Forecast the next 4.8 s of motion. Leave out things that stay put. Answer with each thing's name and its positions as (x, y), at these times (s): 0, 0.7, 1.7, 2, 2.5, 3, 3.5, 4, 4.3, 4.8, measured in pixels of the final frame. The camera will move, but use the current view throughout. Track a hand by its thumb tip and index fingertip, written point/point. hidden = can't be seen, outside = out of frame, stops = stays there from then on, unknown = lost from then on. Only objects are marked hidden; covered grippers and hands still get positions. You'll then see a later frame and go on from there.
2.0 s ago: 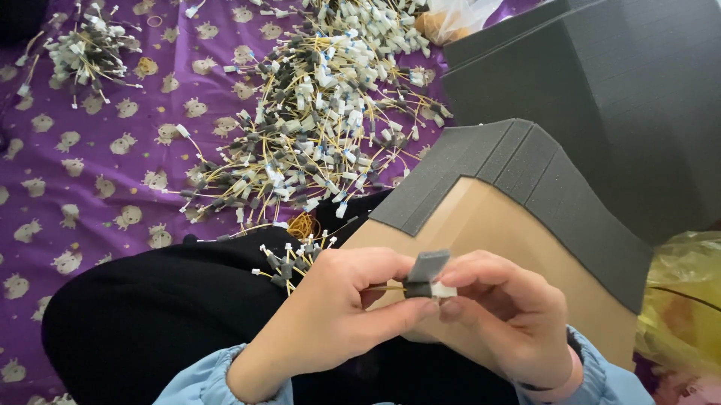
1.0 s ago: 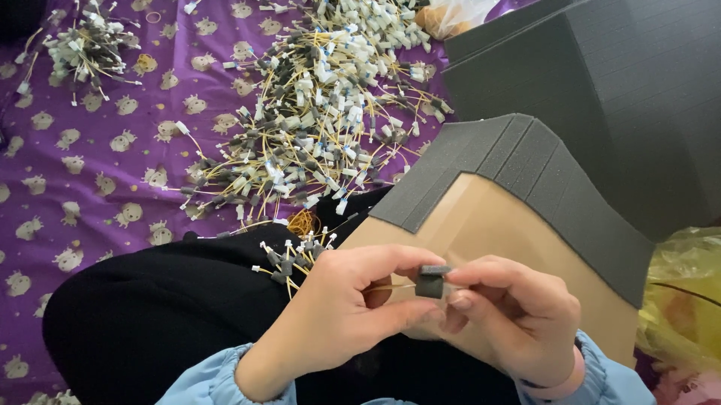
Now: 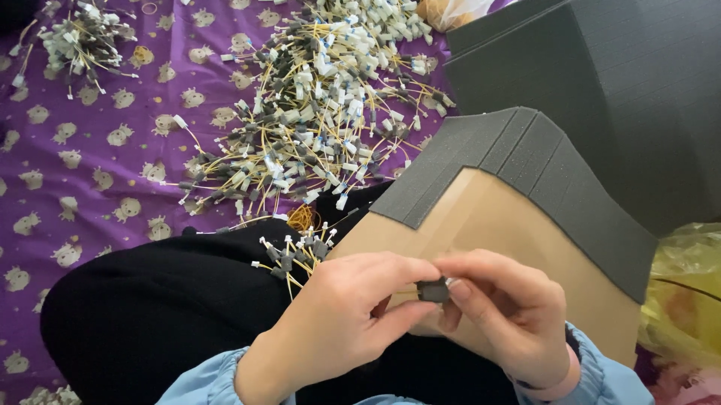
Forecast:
yellow wire with white connectors: (406, 291) (296, 294) (312, 295) (312, 295) hidden hidden hidden hidden hidden hidden
gray foam strip: (433, 290) (317, 300) (305, 327) (305, 327) hidden hidden hidden hidden hidden hidden
yellow wire with white connectors: hidden hidden hidden (410, 211) (513, 186) (505, 186) (493, 203) (471, 214) (470, 215) (451, 232)
gray foam strip: hidden hidden hidden hidden (422, 206) (408, 200) (373, 206) (415, 269) (422, 274) (420, 277)
left hand: (420, 310)/(433, 277) (301, 304)/(312, 298) (330, 201)/(344, 200) (397, 232)/(427, 227) (418, 268)/(416, 210) (382, 198)/(387, 192) (340, 211)/(358, 187) (380, 236)/(425, 234) (415, 272)/(424, 263) (409, 277)/(407, 276)
right hand: (456, 293)/(442, 267) (486, 255)/(488, 204) (485, 255)/(476, 223) (475, 240)/(435, 218) (501, 225)/(486, 233) (497, 222)/(479, 223) (487, 253)/(476, 270) (483, 269)/(465, 281) (483, 265)/(465, 276) (448, 275)/(425, 285)

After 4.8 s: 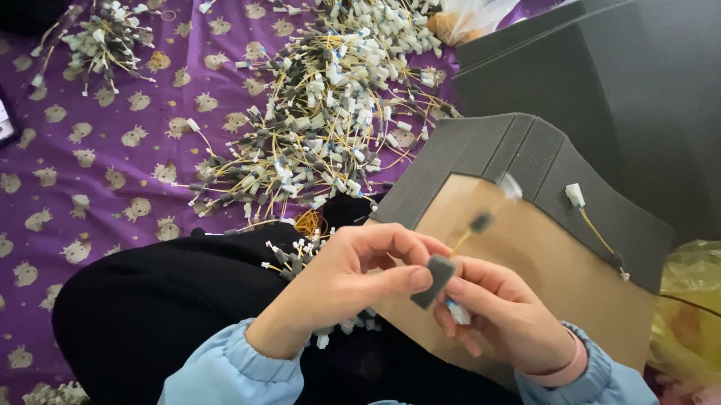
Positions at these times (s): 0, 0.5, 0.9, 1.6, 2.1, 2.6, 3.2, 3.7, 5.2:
yellow wire with white connectors: (462, 241) (414, 244) (418, 222) (407, 226) (404, 236) (398, 240) (396, 280) (414, 280) (412, 288)
gray foam strip: (433, 281) (419, 246) (415, 278) (424, 296) (432, 292) (441, 262) (429, 244) (451, 269) (449, 284)
left hand: (423, 281)/(420, 280) (406, 244)/(412, 239) (420, 257)/(411, 252) (440, 272)/(427, 279) (440, 283)/(432, 260) (419, 285)/(416, 278) (427, 249)/(425, 252) (449, 291)/(453, 277) (448, 314)/(458, 286)
right hand: (457, 283)/(435, 291) (467, 276)/(456, 263) (479, 272)/(481, 256) (468, 281)/(469, 265) (471, 285)/(475, 271) (463, 299)/(467, 284) (458, 302)/(453, 281) (474, 287)/(470, 271) (478, 311)/(474, 285)

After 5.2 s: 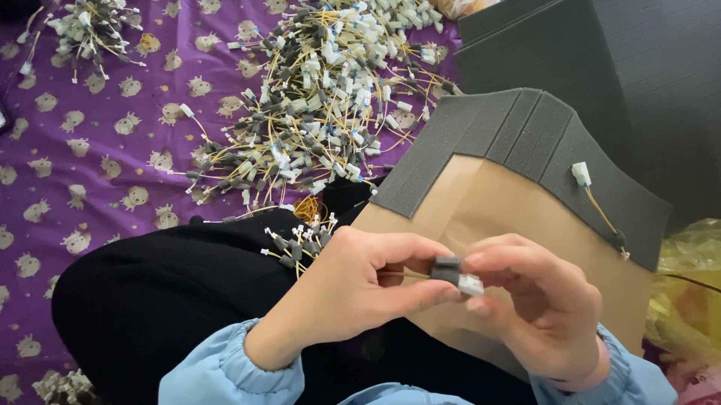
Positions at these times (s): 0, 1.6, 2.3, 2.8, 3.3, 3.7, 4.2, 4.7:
yellow wire with white connectors: (408, 275) (287, 292) (287, 292) (287, 292) hidden hidden hidden hidden
gray foam strip: (446, 270) (286, 319) (286, 319) (286, 319) hidden hidden hidden hidden
yellow wire with white connectors: (600, 210) (655, 222) (456, 257) (436, 205) (408, 199) (415, 191) (385, 206) (388, 210)
gray foam strip: hidden (418, 201) (399, 176) (323, 221) (393, 279) (423, 240) (406, 272) (401, 277)
brown backing sheet with gray foam strips: (505, 211) (505, 211) (491, 215) (475, 213) stops
left hand: (443, 302)/(454, 273) (309, 221)/(317, 213) (368, 179)/(377, 168) (315, 214)/(339, 225) (415, 248)/(399, 152) (408, 251)/(380, 206) (419, 245)/(417, 254) (425, 238)/(427, 251)
right hand: (475, 297)/(471, 271) (687, 132)/(675, 162) (500, 215)/(490, 195) (505, 206)/(503, 191) (477, 231)/(476, 205) (491, 225)/(479, 202) (464, 239)/(448, 215) (453, 253)/(455, 235)

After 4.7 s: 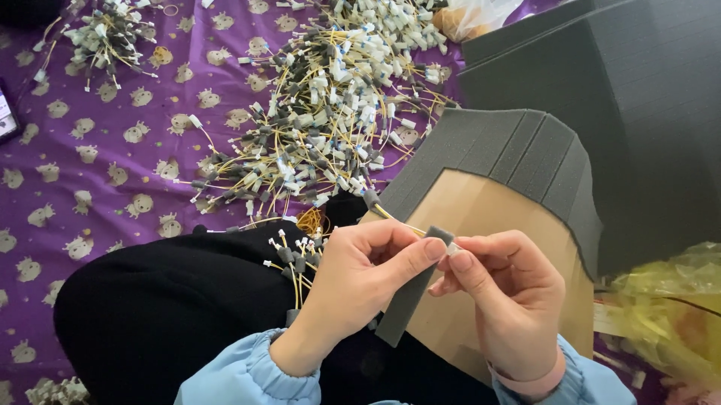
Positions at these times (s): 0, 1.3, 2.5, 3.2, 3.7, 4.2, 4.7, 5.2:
yellow wire with white connectors: (402, 224) (380, 283) (396, 277) (396, 289) (413, 287) (333, 308) (295, 303) (295, 303)
gray foam strip: (411, 288) (414, 260) (436, 269) (439, 282) (438, 283) (360, 313) (299, 334) (299, 334)
left hand: (434, 251)/(436, 264) (417, 245)/(390, 264) (428, 305)/(444, 276) (430, 313)/(446, 275) (432, 303)/(440, 273) (360, 316)/(360, 311) (334, 194)/(337, 197) (330, 101)/(320, 103)
right hand: (460, 266)/(462, 249) (437, 308)/(430, 305) (459, 301)/(460, 272) (464, 300)/(463, 281) (463, 280)/(448, 267) (425, 305)/(409, 276) (455, 272)/(440, 240) (459, 261)/(439, 254)

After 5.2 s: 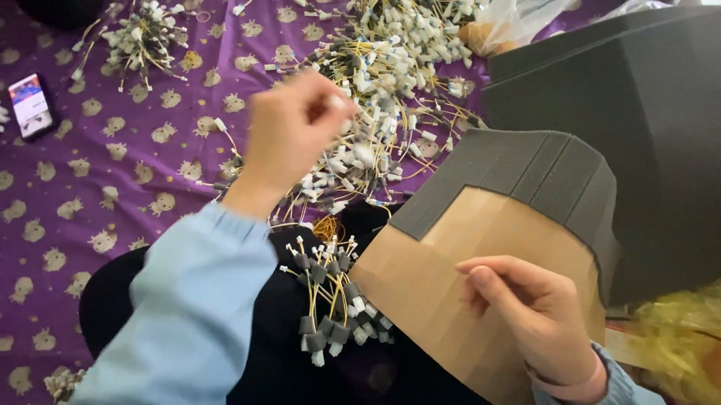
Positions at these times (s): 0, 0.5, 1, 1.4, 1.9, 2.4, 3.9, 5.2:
yellow wire with white connectors: (349, 129) (536, 195) (535, 197) (508, 194) (453, 227) (447, 221) (440, 237) (430, 277)
gray foam strip: hidden hidden (417, 193) (397, 178) (430, 289) (466, 273) (439, 296) (469, 246)
brown backing sheet with gray foam strips: (496, 250) (496, 250) (496, 248) (511, 251) stops
left hand: (359, 113)/(350, 115) (441, 259)/(439, 244) (382, 195)/(389, 195) (365, 208)/(371, 211) (435, 280)/(452, 211) (457, 289)/(441, 246) (466, 262)/(449, 280) (460, 254)/(456, 255)
right hand: (479, 280)/(459, 272) (507, 246)/(485, 231) (505, 236)/(492, 225) (503, 242)/(500, 207) (510, 249)/(487, 235) (514, 243)/(493, 237) (476, 281)/(481, 274) (488, 290)/(485, 277)

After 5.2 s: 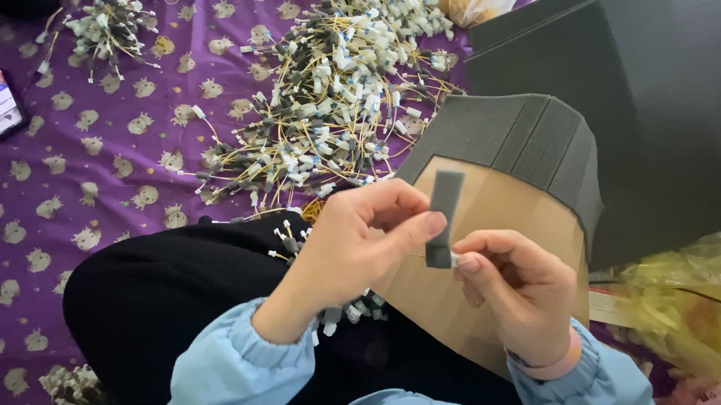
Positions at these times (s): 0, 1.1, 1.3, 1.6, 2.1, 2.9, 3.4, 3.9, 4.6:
yellow wire with white connectors: (408, 255) (399, 265) (399, 266) (399, 271) (408, 275) (313, 269) (307, 274) stops
gray foam strip: (443, 219) (434, 252) (436, 260) (438, 267) (441, 280) (340, 274) (316, 293) stops
yellow wire with white connectors: hidden hidden hidden hidden hidden hidden (361, 187) (379, 178) (418, 261)
left hand: (432, 228)/(429, 229) (434, 287)/(445, 265) (432, 298)/(445, 256) (433, 300)/(446, 269) (430, 263)/(439, 270) (322, 279)/(353, 267) (349, 195)/(338, 195) (377, 183)/(385, 176) (373, 200)/(382, 188)
right hand: (467, 263)/(463, 250) (458, 295)/(463, 259) (464, 286)/(463, 264) (464, 294)/(464, 275) (463, 286)/(459, 273) (450, 275)/(442, 224) (461, 258)/(448, 225) (475, 237)/(464, 197) (456, 262)/(445, 263)

